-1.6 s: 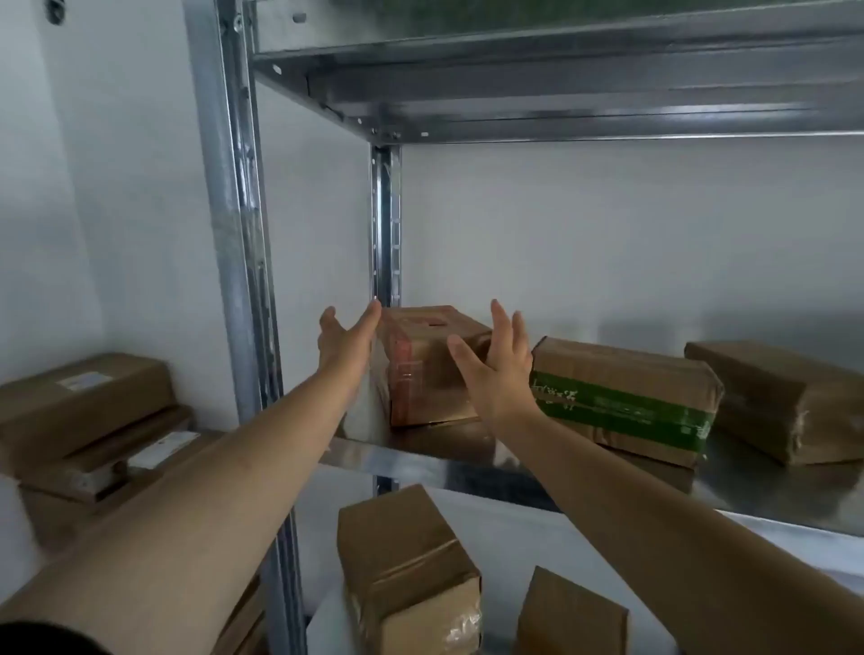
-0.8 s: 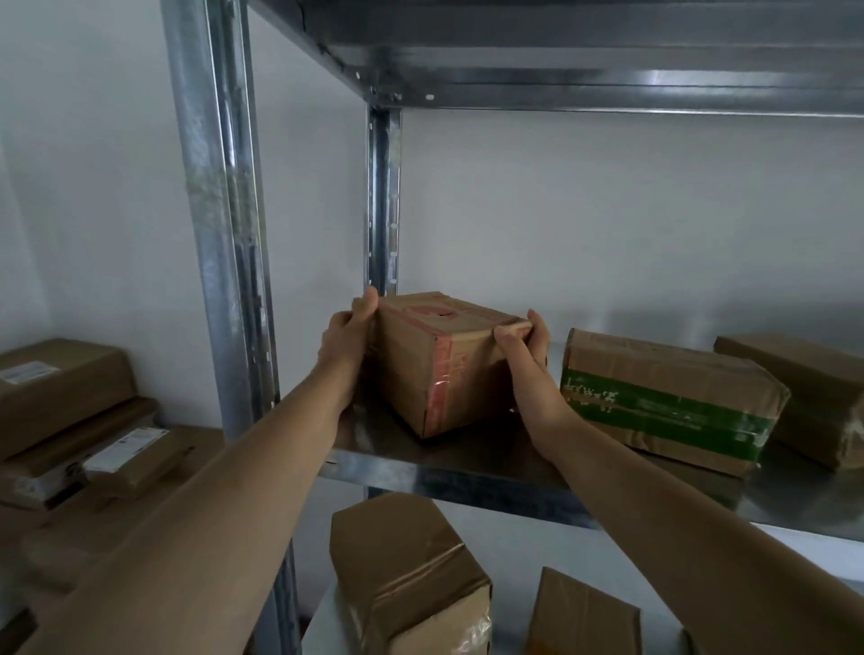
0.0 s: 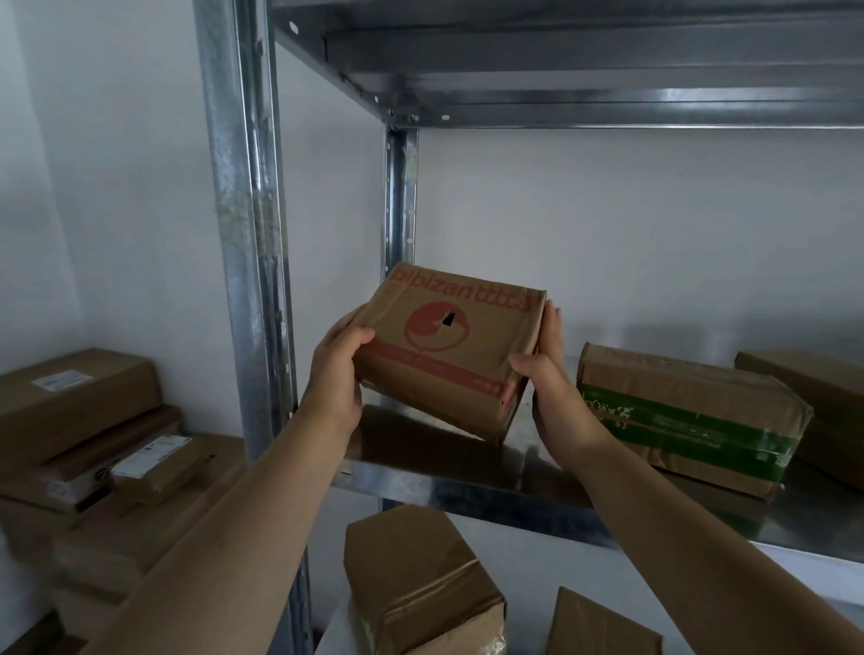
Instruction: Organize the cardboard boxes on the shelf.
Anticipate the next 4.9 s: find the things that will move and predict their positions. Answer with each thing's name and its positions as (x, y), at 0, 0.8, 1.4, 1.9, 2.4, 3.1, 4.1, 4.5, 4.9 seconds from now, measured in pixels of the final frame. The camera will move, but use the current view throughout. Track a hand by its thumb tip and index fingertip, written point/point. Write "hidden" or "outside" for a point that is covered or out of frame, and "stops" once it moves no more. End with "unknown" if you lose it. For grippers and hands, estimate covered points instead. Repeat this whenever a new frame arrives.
cardboard box with red print: (450, 351) (434, 357) (440, 359) (447, 346) (452, 340) (436, 367) (445, 341) (438, 354) (435, 356)
left hand: (374, 334)/(382, 312) (326, 298)/(361, 316) (358, 359)/(371, 328) (352, 304)/(377, 310) (359, 326)/(372, 319) (347, 380)/(365, 333) (360, 346)/(357, 322) (360, 362)/(368, 335) (372, 322)/(326, 296)
right hand: (498, 353)/(531, 298) (525, 327)/(519, 296) (503, 382)/(524, 319) (489, 394)/(534, 307) (502, 371)/(538, 293) (485, 397)/(519, 342) (501, 381)/(524, 357) (493, 403)/(522, 361) (521, 356)/(549, 356)

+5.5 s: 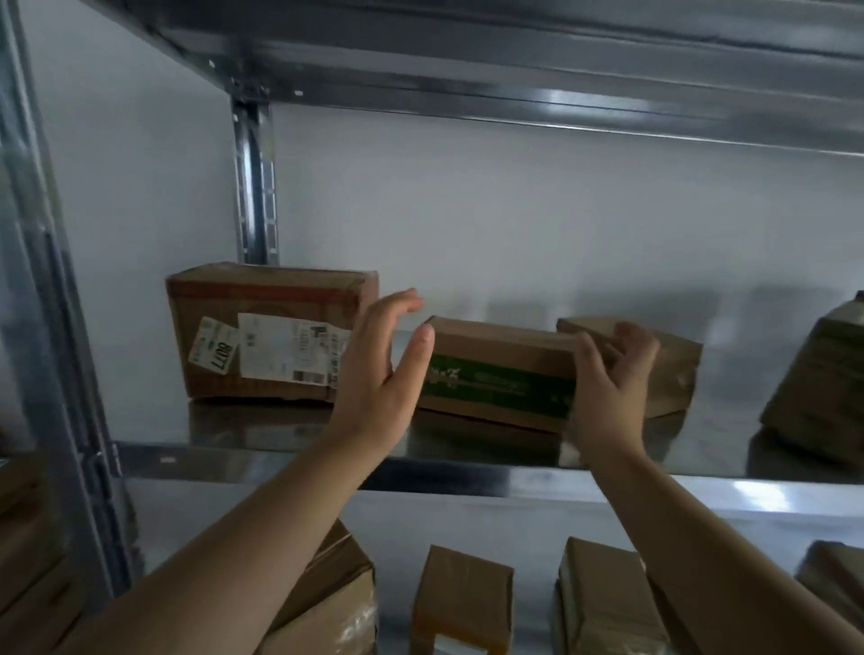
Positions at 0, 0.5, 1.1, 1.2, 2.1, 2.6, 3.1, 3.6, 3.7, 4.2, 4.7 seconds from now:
cardboard box with green tape: (497, 374) (487, 367) (495, 353) (498, 350) (514, 366) (513, 350) (501, 368) (496, 345) (492, 347) (482, 356) (485, 358)
left hand: (429, 323)/(423, 301) (439, 308)/(415, 326) (445, 334)/(428, 316) (455, 342)/(428, 309) (436, 303)/(456, 334) (444, 346)/(445, 325) (446, 307)/(433, 337) (433, 336)/(446, 323) (435, 338)/(442, 315) (427, 352)/(411, 297) (454, 334)/(414, 288)
right hand: (577, 331)/(609, 314) (564, 322)/(566, 329) (561, 343)/(573, 312) (565, 347)/(577, 309) (577, 332)/(589, 308) (583, 349)/(597, 334) (569, 363)/(579, 358) (563, 356)/(569, 321) (555, 368)/(573, 314) (547, 383)/(553, 316) (539, 369)/(568, 307)

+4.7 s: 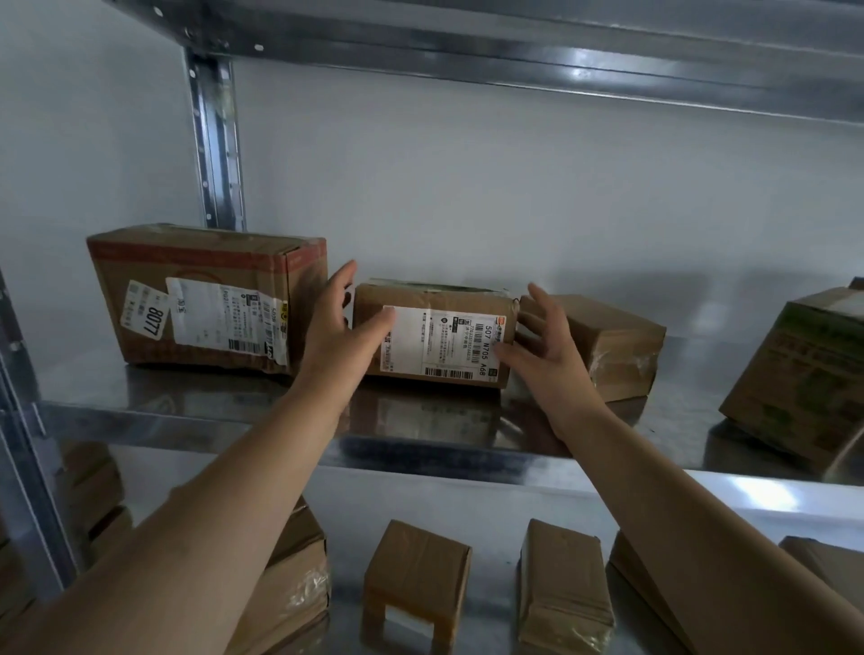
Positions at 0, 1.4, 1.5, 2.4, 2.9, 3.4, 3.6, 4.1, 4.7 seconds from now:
cardboard box with green tape: (435, 334) (392, 332) stops
small plain cardboard box with shipping label: (605, 346) (618, 347) (620, 343) (651, 328) (631, 342) (641, 350) (642, 349) (654, 322) (637, 316)
left hand: (396, 306)/(359, 257) (579, 307)/(566, 322) (582, 311)/(568, 317) (650, 333)/(604, 284) (606, 343)/(578, 305) (612, 307)/(585, 305) (595, 309)/(598, 319) (643, 349)/(594, 285) (624, 302)/(577, 287)
right hand: (489, 346)/(525, 283) (657, 316)/(631, 324) (656, 318)/(637, 321) (644, 363)/(670, 304) (657, 356)/(657, 315) (659, 335)/(674, 309) (669, 333)/(680, 305) (652, 362)/(689, 307) (662, 357)/(688, 298)

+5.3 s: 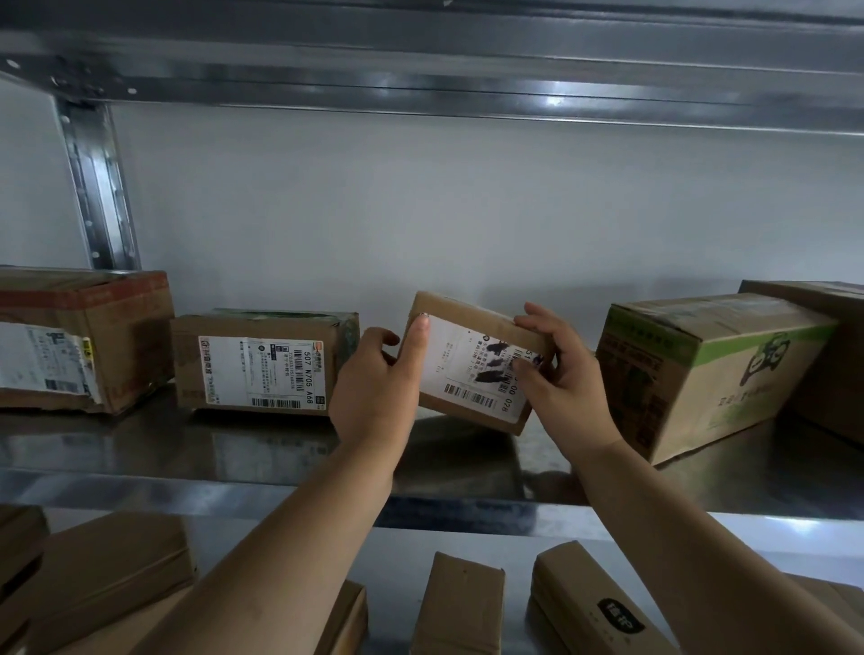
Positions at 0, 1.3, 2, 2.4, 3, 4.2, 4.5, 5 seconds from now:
small plain cardboard box with shipping label: (475, 362) (447, 374) stops
cardboard box with green stripe and cat logo: (710, 374) (710, 374) (675, 373) (693, 374) (693, 362) (703, 402) (707, 372) (697, 368)
left hand: (422, 314)/(410, 342) (428, 315)/(381, 288) (717, 358)/(592, 338) (630, 305)/(602, 345) (585, 309)/(587, 338) (619, 334)/(608, 364) (603, 333)/(619, 343) (586, 354)/(593, 331)
right hand: (515, 360)/(515, 322) (564, 385)/(561, 346) (828, 353)/(808, 353) (837, 342)/(817, 333) outside/(819, 363) outside/(831, 366) outside/(842, 363) (834, 407)/(839, 389)

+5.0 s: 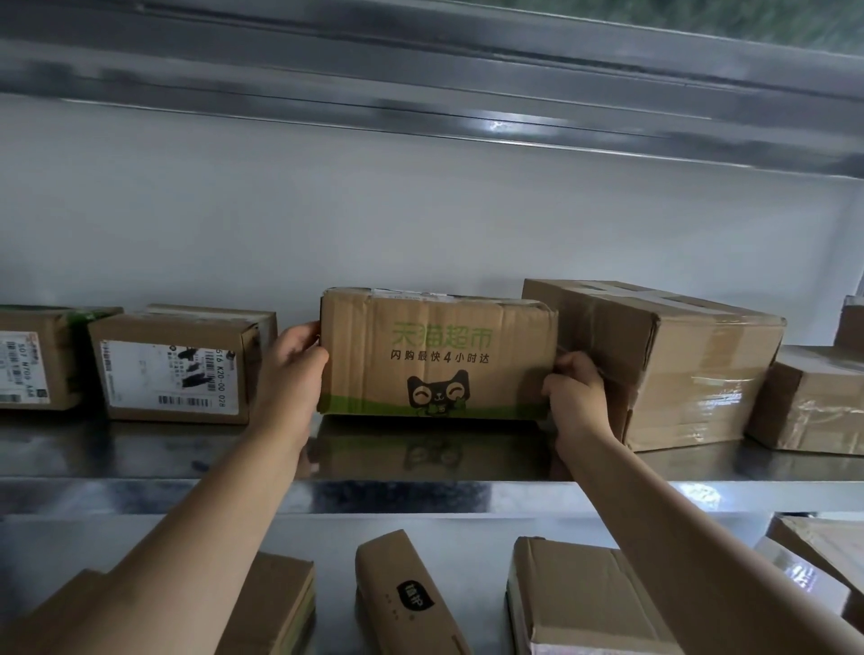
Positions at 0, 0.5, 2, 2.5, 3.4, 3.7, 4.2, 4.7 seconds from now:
cardboard box with green stripe and cat logo: (437, 354) (437, 354) (411, 379) stops
large cardboard box with fragile symbol: (657, 363) (657, 363) (657, 363) (657, 363) (640, 363) (631, 362) (628, 360) (653, 324)
left hand: (324, 342)/(329, 320) (315, 318)/(329, 322) (302, 353)/(291, 335) (336, 349)/(293, 303) (650, 303)/(595, 300) (594, 328)/(591, 347) (586, 331)/(585, 346) (652, 330)/(604, 325)
right hand: (549, 386)/(545, 369) (554, 371)/(549, 342) (527, 347)/(518, 348) (518, 350)/(538, 310) (780, 359)/(797, 335) (782, 337)/(787, 314) (740, 345)/(772, 301) (786, 371)/(823, 376)

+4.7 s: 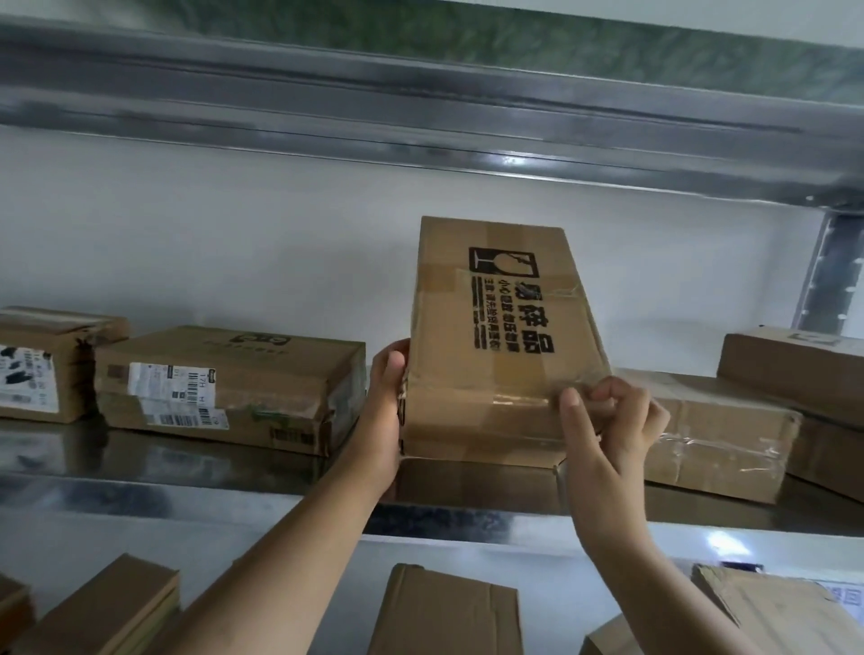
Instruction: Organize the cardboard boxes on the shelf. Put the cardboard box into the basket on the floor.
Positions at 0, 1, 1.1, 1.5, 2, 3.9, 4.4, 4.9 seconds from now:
large cardboard box with fragile symbol: (501, 344) (504, 355) (504, 356) (507, 354) (508, 338) (498, 360) (523, 387) (561, 427)
left hand: (407, 346)/(422, 343) (386, 340)/(406, 352) (391, 346)/(413, 371) (418, 362)/(424, 346) (406, 382)/(408, 341) (377, 370)/(419, 391) unknown
right hand: (559, 396)/(583, 402) (536, 441)/(591, 386) (553, 407)/(604, 355) (583, 395)/(594, 336) (573, 410)/(599, 381) (627, 395)/(588, 362) unknown

